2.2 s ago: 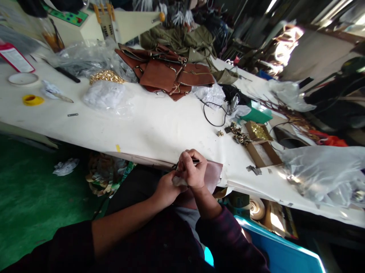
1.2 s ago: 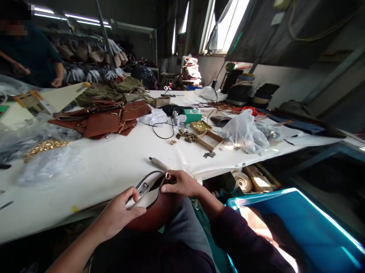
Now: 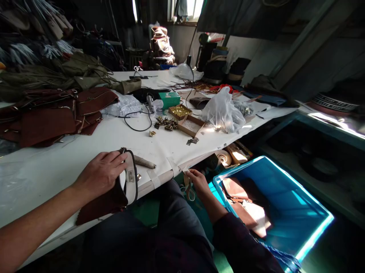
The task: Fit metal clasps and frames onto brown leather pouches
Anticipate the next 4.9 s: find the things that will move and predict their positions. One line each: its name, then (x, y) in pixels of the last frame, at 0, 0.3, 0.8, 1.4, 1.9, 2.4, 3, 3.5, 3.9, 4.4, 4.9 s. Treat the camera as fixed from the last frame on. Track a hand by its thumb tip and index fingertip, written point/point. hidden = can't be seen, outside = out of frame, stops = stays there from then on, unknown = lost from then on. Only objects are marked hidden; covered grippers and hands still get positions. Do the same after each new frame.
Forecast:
brown leather pouch: (108, 194) (114, 196) (121, 200) (116, 202) (117, 200) (119, 201) (122, 201) (124, 199) (124, 198) (125, 201) (184, 182)
strip of tape: (188, 180) (187, 182) (176, 171) (135, 171) (136, 169) (136, 172) (162, 187) (185, 182) (184, 177) (185, 173) (185, 173)
left hand: (113, 170)/(127, 167) (117, 170)/(122, 167) (123, 178)/(125, 175) (120, 178)/(121, 179) (121, 177)/(130, 171) (122, 178)/(132, 173) (121, 179)/(133, 173) (123, 181)/(137, 174) (123, 182)/(138, 175) (124, 181)/(138, 174) (123, 181)/(125, 167)
right hand: (186, 171)/(186, 173) (185, 171)/(186, 175) (173, 169)/(177, 175) (131, 171)/(137, 175) (133, 171)/(138, 175) (133, 171)/(139, 175) (140, 175)/(142, 178) (183, 171)/(187, 178) (183, 168)/(185, 177) (152, 198)/(154, 197) (209, 196)/(205, 192)

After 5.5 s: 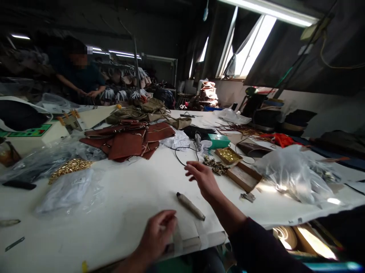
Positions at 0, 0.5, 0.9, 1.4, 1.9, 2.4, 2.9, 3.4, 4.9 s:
brown leather pouch with zipper: (159, 132) (159, 132) (160, 132) (147, 220) (149, 218) (151, 216) stops
gold metal clasp: (199, 174) (199, 174) (199, 174) (199, 174) (199, 174) (200, 175) (177, 225) (172, 235) (163, 239)
right hand: (188, 164)/(187, 164) (165, 133)/(165, 137) (167, 131)/(168, 133) (180, 223)/(180, 231) (227, 193)/(225, 189) (195, 180)/(197, 176) (173, 236)/(179, 218) (175, 253)/(176, 253) (167, 262)/(174, 254)

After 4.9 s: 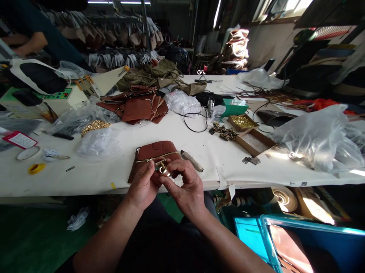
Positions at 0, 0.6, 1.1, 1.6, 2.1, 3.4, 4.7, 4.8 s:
brown leather pouch with zipper: (155, 157) (155, 157) (155, 157) (155, 157) (152, 161) (145, 180) (154, 213) (155, 212)
gold metal clasp: (163, 168) (167, 166) (168, 168) (167, 160) (160, 148) (157, 162) (167, 178) (168, 177)
left hand: (152, 160)/(162, 158) (162, 159)/(164, 159) (165, 162)/(163, 162) (154, 153)/(155, 149) (155, 150)/(152, 145) (152, 166)/(162, 153) (158, 188)/(172, 173) (159, 189)/(173, 173)
right hand: (162, 177)/(167, 171) (171, 171)/(168, 170) (172, 170)/(167, 171) (165, 162)/(167, 166) (161, 149)/(162, 152) (161, 163)/(163, 168) (168, 181)/(173, 187) (169, 180)/(174, 186)

